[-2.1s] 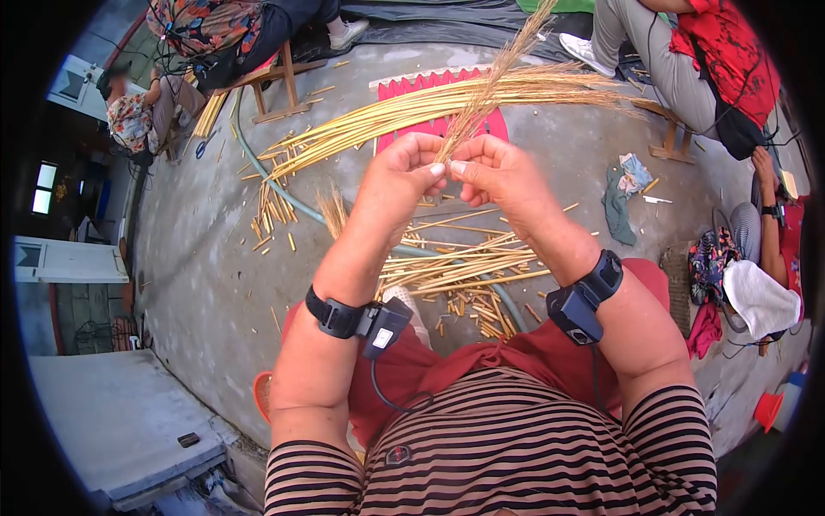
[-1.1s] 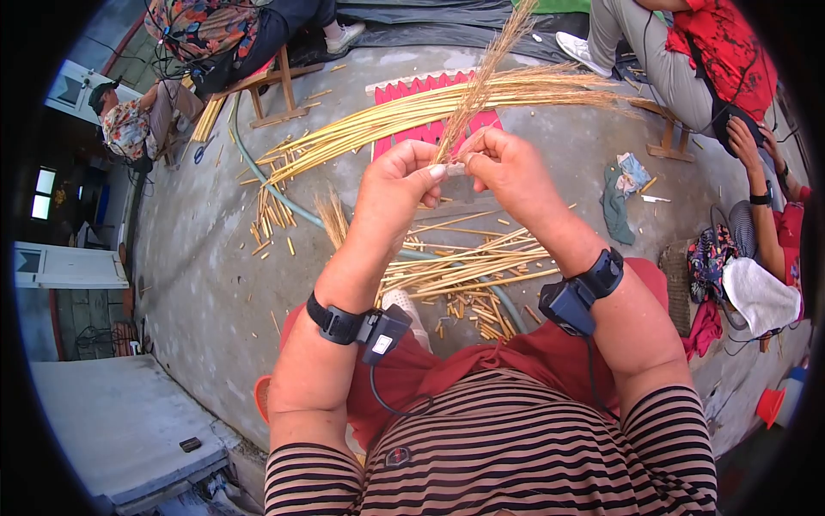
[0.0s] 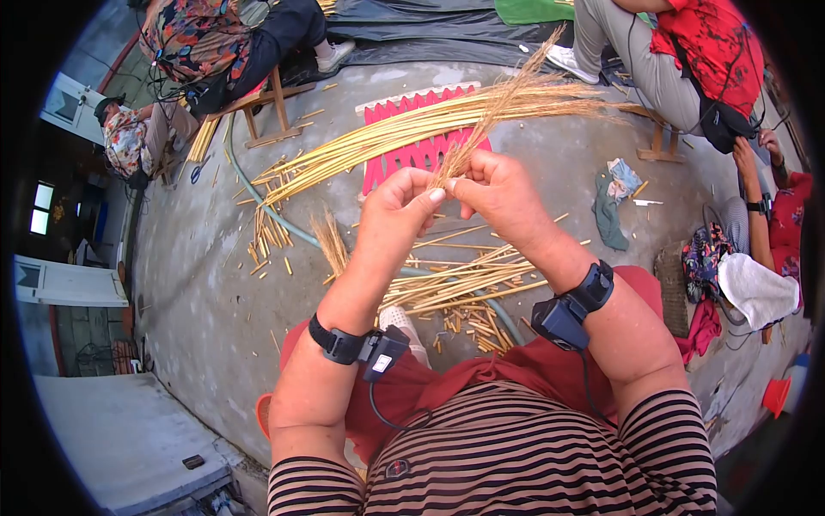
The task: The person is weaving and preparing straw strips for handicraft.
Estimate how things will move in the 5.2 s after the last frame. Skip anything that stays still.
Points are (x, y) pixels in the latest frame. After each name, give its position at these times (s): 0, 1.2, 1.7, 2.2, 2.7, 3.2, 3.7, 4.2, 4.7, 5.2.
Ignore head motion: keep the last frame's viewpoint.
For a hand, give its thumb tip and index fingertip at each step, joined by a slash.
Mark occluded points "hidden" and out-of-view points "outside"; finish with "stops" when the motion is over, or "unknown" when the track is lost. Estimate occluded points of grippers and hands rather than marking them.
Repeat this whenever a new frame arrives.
straw stalk with feathery seed head: (447, 173) (437, 173) (441, 170) (441, 170) (452, 178) (450, 176) (444, 171) (426, 180) (436, 183) (429, 183)
left hand: (440, 191)/(442, 188) (438, 190)/(431, 174) (434, 184)/(432, 176) (432, 183)/(431, 178) (440, 188)/(440, 183) (441, 191)/(438, 186) (435, 186)/(430, 183) (436, 188)/(432, 177) (438, 197)/(434, 199) (431, 201)/(431, 200)
right hand: (448, 185)/(445, 181) (448, 184)/(446, 184) (450, 184)/(450, 185) (452, 184)/(454, 186) (451, 184)/(451, 180) (451, 187)/(451, 183) (450, 181)/(448, 196) (449, 186)/(449, 192) (453, 193)/(459, 185) (490, 151)/(494, 144)

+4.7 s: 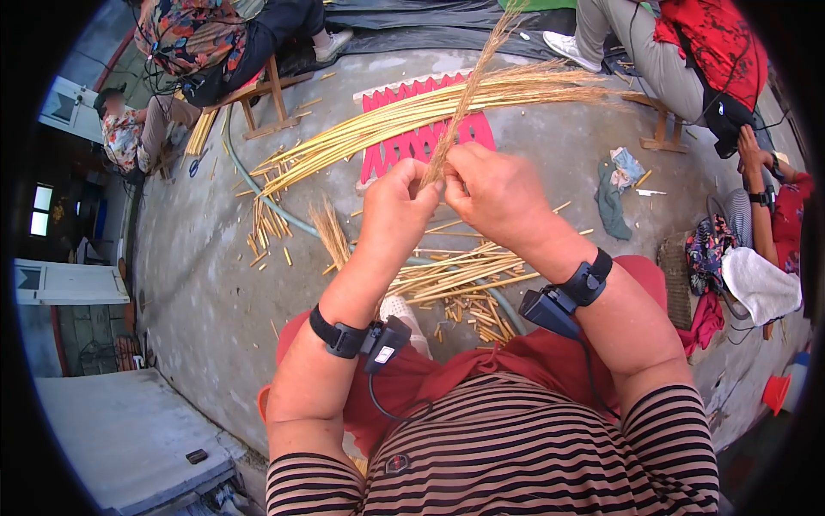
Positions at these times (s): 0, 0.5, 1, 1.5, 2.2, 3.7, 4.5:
straw stalk with feathery seed head: (434, 169) (427, 170) (456, 172) (456, 171) (478, 167) (443, 167) (453, 170)
left hand: (436, 184)/(433, 185) (430, 188)/(430, 187) (445, 196)/(459, 195) (457, 180)/(458, 176) (483, 147)/(479, 123) (440, 187)/(447, 186) (430, 181)/(443, 181)
right hand: (452, 179)/(458, 171) (490, 135)/(495, 129) (493, 122)/(488, 131) (467, 146)/(468, 155) (503, 120)/(503, 126) (460, 171)/(457, 170) (465, 156)/(465, 161)

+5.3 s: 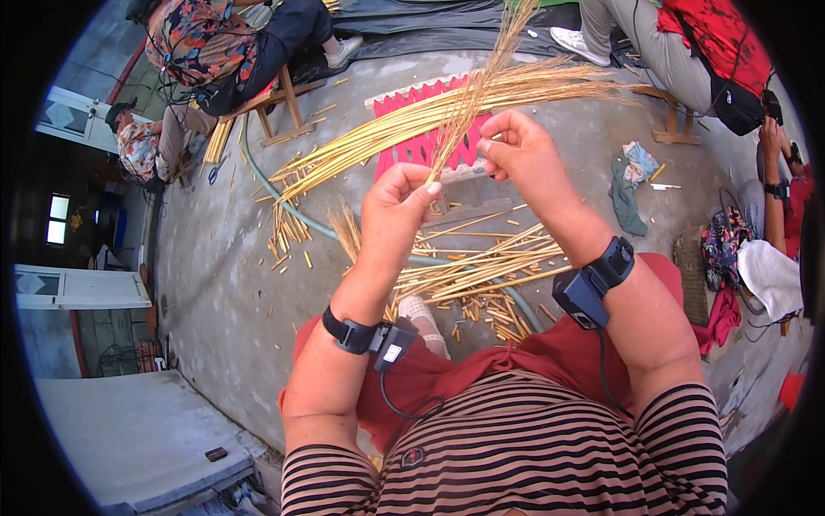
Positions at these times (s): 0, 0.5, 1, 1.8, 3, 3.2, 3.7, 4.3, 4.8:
straw stalk with feathery seed head: (441, 163) (451, 171) (449, 168) (455, 161) (358, 303) hidden hidden hidden hidden
left hand: (438, 185)/(436, 179) (443, 195)/(440, 189) (441, 193)/(439, 186) (438, 189)/(438, 183) (363, 316)/(360, 308) (358, 306)/(352, 301) (296, 153)/(296, 145) (429, 93)/(428, 89) (433, 101)/(434, 98)
right hand: (479, 141)/(482, 139) (468, 167)/(466, 172) (476, 159)/(475, 161) (492, 134)/(491, 140) (492, 185)/(490, 188) (482, 192)/(479, 194) (485, 244)/(485, 238) (528, 271)/(520, 263) (517, 268)/(510, 260)

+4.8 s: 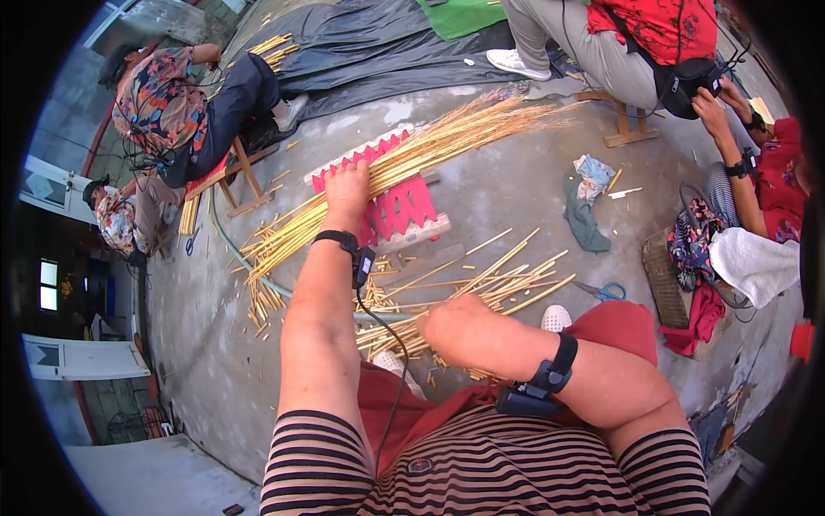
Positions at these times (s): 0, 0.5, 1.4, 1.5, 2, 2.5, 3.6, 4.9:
straw stalk with feathery seed head: (371, 186) (361, 206) (360, 271) (359, 270) (356, 268) (330, 277) (360, 285) (373, 291)
left hand: (359, 175)/(360, 171) (313, 241)/(320, 232) (352, 279)/(359, 275) (353, 278)/(361, 275) (353, 276)/(357, 273) (325, 285)/(328, 280) (359, 284)/(364, 280) (381, 279)/(386, 281)
right hand: (445, 341)/(439, 334) (411, 238)/(414, 220) (367, 272)/(370, 271) (368, 268)/(371, 270) (382, 269)/(384, 269) (392, 247)/(393, 244) (398, 242)/(397, 238) (387, 271)/(391, 272)

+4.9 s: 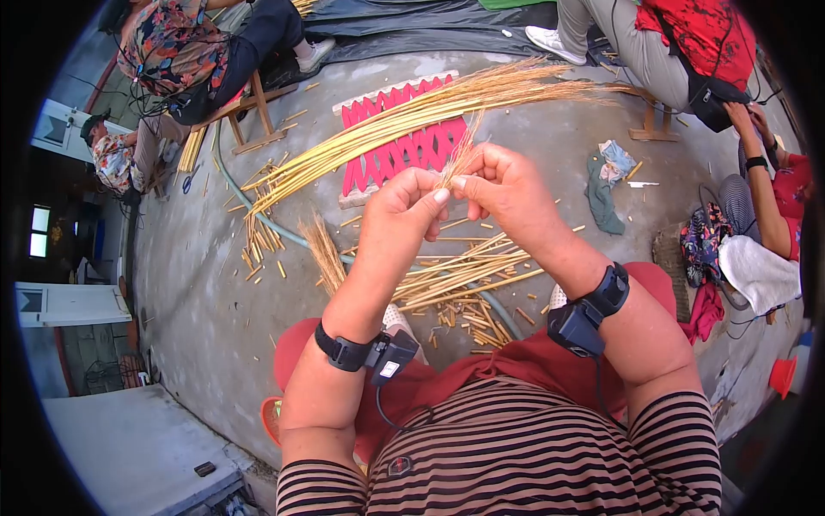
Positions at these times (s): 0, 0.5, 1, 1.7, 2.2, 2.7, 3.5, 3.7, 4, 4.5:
straw stalk with feathery seed head: (433, 203) (434, 204) (438, 202) (440, 206) (437, 198) (444, 199) (432, 199) (412, 231) (411, 250) (430, 211)
left hand: (444, 191)/(447, 194) (439, 191)/(448, 192) (437, 188)/(452, 193) (438, 187)/(452, 194) (445, 192)/(445, 191) (454, 196)/(453, 201) (433, 190)/(437, 197) (417, 183)/(429, 187) (411, 175)/(424, 179) (419, 191)/(422, 181)
right hand: (455, 180)/(459, 183) (459, 183)/(462, 185) (465, 178)/(465, 180) (467, 174)/(467, 181) (466, 174)/(465, 181) (465, 192)/(465, 193) (515, 168)/(512, 151) (458, 238)/(444, 218) (413, 260)/(408, 262) (438, 202)/(428, 209)

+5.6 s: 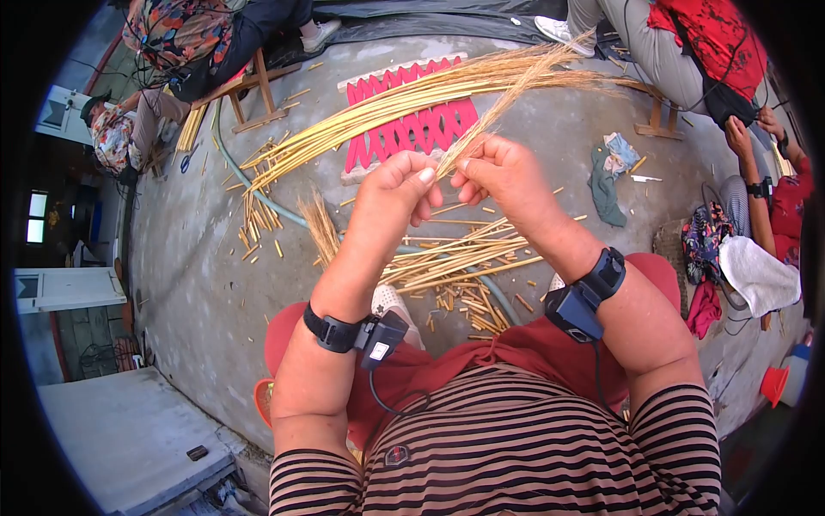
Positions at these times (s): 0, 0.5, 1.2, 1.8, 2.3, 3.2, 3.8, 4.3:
straw stalk with feathery seed head: (443, 170) (445, 162) (210, 260) (342, 313) hidden hidden hidden hidden
left hand: (430, 172)/(438, 175) (437, 170)/(447, 173) (211, 272)/(210, 249) (344, 321)/(346, 318) (355, 321)/(355, 324) (318, 290)/(318, 288) (347, 93)/(349, 89) (400, 114)/(398, 106)
right hand: (464, 158)/(458, 163) (502, 118)/(495, 126) (467, 160)/(463, 164) (495, 254)/(490, 236) (489, 254)/(483, 237) (482, 265)/(478, 250) (482, 254)/(481, 238) (486, 256)/(477, 249)

